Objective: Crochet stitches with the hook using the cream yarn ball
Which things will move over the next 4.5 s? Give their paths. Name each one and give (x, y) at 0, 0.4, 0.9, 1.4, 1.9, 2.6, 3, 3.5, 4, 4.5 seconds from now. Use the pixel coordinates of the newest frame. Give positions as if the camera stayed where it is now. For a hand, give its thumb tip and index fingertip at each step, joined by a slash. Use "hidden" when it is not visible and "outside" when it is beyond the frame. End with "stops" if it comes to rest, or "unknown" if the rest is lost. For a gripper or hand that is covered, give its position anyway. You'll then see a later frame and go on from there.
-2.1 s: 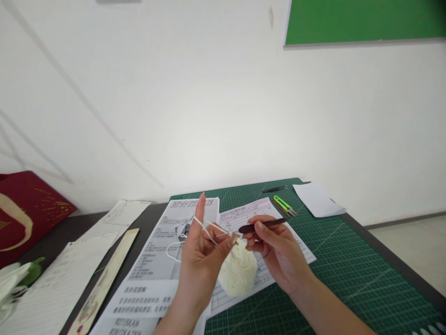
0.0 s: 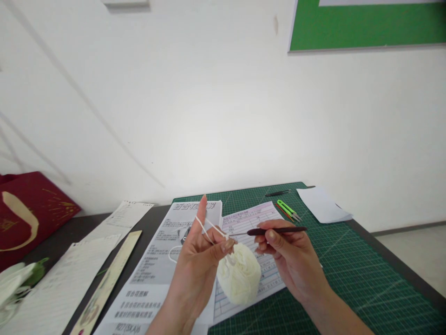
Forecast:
dark-handled crochet hook: (268, 232) (268, 231) (271, 235) (270, 233) (258, 230) (256, 229) (255, 231) (259, 228) (266, 229) (272, 231)
cream crochet piece with working yarn: (229, 246) (229, 247) (227, 252) (228, 256) (237, 246) (241, 246) (244, 249) (244, 252) (248, 263) (249, 267)
left hand: (231, 239)/(203, 201) (230, 241)/(204, 201) (229, 250)/(216, 201) (230, 253)/(220, 202) (240, 241)/(216, 200) (240, 242)/(220, 204) (246, 247)/(225, 207) (248, 246)/(222, 207) (254, 256)/(232, 212) (256, 260)/(232, 213)
right hand: (266, 233)/(263, 226) (268, 231)/(265, 227) (272, 238)/(272, 235) (275, 230)/(271, 228) (261, 223)/(254, 225) (258, 222)/(252, 225) (256, 223)/(251, 227) (262, 221)/(256, 225) (270, 217)/(266, 226) (275, 218)/(270, 229)

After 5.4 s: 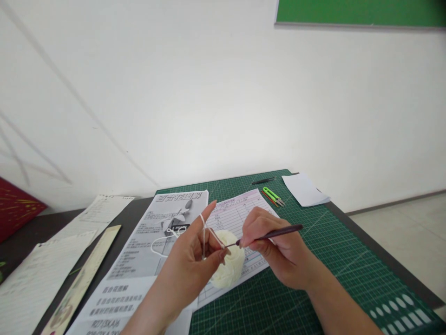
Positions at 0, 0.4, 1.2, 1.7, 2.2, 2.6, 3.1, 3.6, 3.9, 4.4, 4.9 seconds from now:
dark-handled crochet hook: (261, 237) (260, 233) (258, 228) (245, 242) (239, 259) (259, 235) (257, 220) (243, 219) (247, 245) (249, 235) (255, 225)
cream crochet piece with working yarn: (224, 253) (224, 254) (219, 249) (213, 241) (212, 237) (212, 242) (212, 249) (218, 236) (219, 237) (212, 246) (207, 249)
left hand: (231, 246)/(214, 203) (231, 246)/(213, 205) (226, 241)/(209, 201) (217, 236)/(209, 200) (213, 232)/(183, 193) (216, 233)/(196, 194) (219, 240)/(213, 203) (223, 234)/(197, 201) (222, 231)/(199, 199) (218, 246)/(205, 197) (209, 251)/(204, 197)
right hand: (251, 243)/(241, 253) (254, 239)/(244, 250) (251, 231)/(243, 235) (237, 247)/(229, 241) (235, 262)/(217, 253) (248, 237)/(240, 235) (261, 214)/(255, 218) (241, 215)/(234, 215) (235, 247)/(225, 234) (240, 239)/(236, 234) (255, 227)/(249, 222)

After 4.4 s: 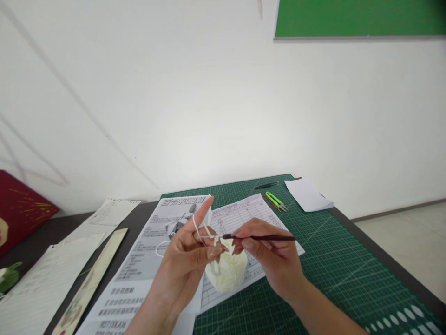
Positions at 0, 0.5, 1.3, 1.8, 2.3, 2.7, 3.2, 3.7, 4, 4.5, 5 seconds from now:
dark-handled crochet hook: (251, 237) (257, 228) (249, 228) (242, 226) (242, 228) (243, 229) (251, 229) (255, 229) (259, 233) (255, 231) (260, 232)
cream crochet piece with working yarn: (217, 248) (212, 250) (214, 260) (227, 250) (229, 256) (228, 263) (230, 271) stops
left hand: (222, 247)/(210, 201) (214, 252)/(209, 201) (215, 260)/(220, 212) (231, 246)/(220, 206) (232, 252)/(224, 208) (233, 260)/(231, 214) (237, 269)/(237, 218) stops
right hand: (243, 241)/(239, 236) (257, 230)/(252, 224) (256, 220)/(249, 223) (244, 218)/(236, 222) (243, 218)/(237, 226) (246, 216)/(242, 228) (254, 216)/(250, 227) (258, 217)/(253, 228) (258, 226)/(251, 235) (259, 222)/(254, 230) (261, 227)/(254, 234)

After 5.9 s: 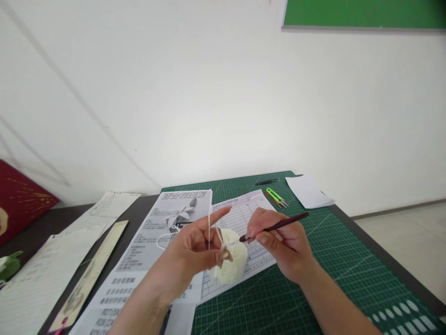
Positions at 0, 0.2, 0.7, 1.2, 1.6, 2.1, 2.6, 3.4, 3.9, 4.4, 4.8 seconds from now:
dark-handled crochet hook: (265, 231) (262, 224) (262, 228) (251, 227) (247, 224) (241, 221) (249, 223) (241, 230) (249, 232) (250, 236) (254, 237)
cream crochet piece with working yarn: (223, 253) (223, 250) (228, 257) (237, 271) (236, 261) (228, 242) (226, 231) (222, 250) (218, 284) (216, 295) (214, 296)
left hand: (232, 253)/(231, 209) (232, 249)/(227, 204) (235, 260)/(239, 218) (245, 276)/(255, 238) (243, 261)/(240, 212) (235, 241)/(227, 204) (227, 228)/(204, 193) (224, 257)/(226, 204) (225, 282)/(236, 215) (219, 293)/(240, 222) (219, 296)/(243, 225)
right hand: (258, 232)/(251, 237) (260, 222)/(253, 229) (255, 227)/(253, 238) (243, 212)/(248, 227) (243, 207)/(247, 224) (241, 210)/(238, 219) (240, 224)/(236, 218) (245, 226)/(241, 226) (255, 220)/(252, 229) (258, 222)/(254, 230) (263, 225)/(258, 231)

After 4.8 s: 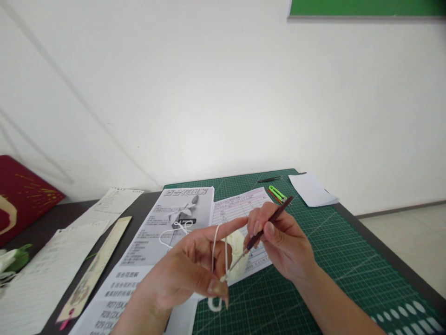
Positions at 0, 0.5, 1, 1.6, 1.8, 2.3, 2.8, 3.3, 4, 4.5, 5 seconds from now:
dark-handled crochet hook: (258, 236) (264, 239) (273, 245) (235, 258) (234, 253) (262, 263) (271, 228) (252, 219) (256, 228) (257, 238) (257, 226)
cream crochet piece with working yarn: (217, 294) (217, 294) (214, 285) (220, 246) (221, 241) (221, 240) (218, 248) (222, 243) (227, 236) (225, 235) (221, 240)
left hand: (223, 295)/(247, 224) (221, 292)/(245, 225) (220, 279)/(242, 218) (220, 244)/(220, 195) (222, 232)/(209, 191) (223, 228)/(199, 188) (225, 242)/(222, 197) (229, 235)/(216, 195) (228, 223)/(207, 194) (225, 230)/(215, 194) (222, 234)/(213, 191)
right hand: (268, 224)/(262, 230) (274, 234)/(267, 239) (275, 250)/(267, 250) (244, 282)/(232, 274) (247, 279)/(229, 267) (251, 258)/(235, 252) (271, 227)/(263, 230) (257, 209)/(251, 215) (245, 226)/(242, 219) (248, 242)/(241, 235) (257, 230)/(253, 222)

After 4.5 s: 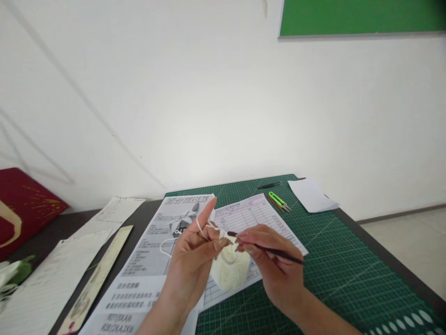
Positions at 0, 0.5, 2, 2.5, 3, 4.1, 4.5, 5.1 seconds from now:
dark-handled crochet hook: (255, 245) (255, 233) (255, 237) (256, 236) (258, 235) (268, 247) (256, 235) (246, 230)
cream crochet piece with working yarn: (224, 243) (220, 248) (220, 248) (216, 250) (214, 253) (212, 265) (217, 266) (231, 242)
left hand: (225, 238)/(215, 203) (221, 241)/(213, 199) (226, 237)/(207, 197) (221, 240)/(208, 198) (218, 246)/(206, 199) (213, 267)/(227, 214) (219, 266)/(225, 215) (233, 236)/(220, 205)
right hand: (246, 249)/(239, 242) (255, 237)/(251, 229) (253, 239)/(252, 230) (258, 239)/(257, 231) (259, 237)/(258, 232) (266, 250)/(262, 253) (264, 228)/(258, 228) (247, 225)/(242, 224)

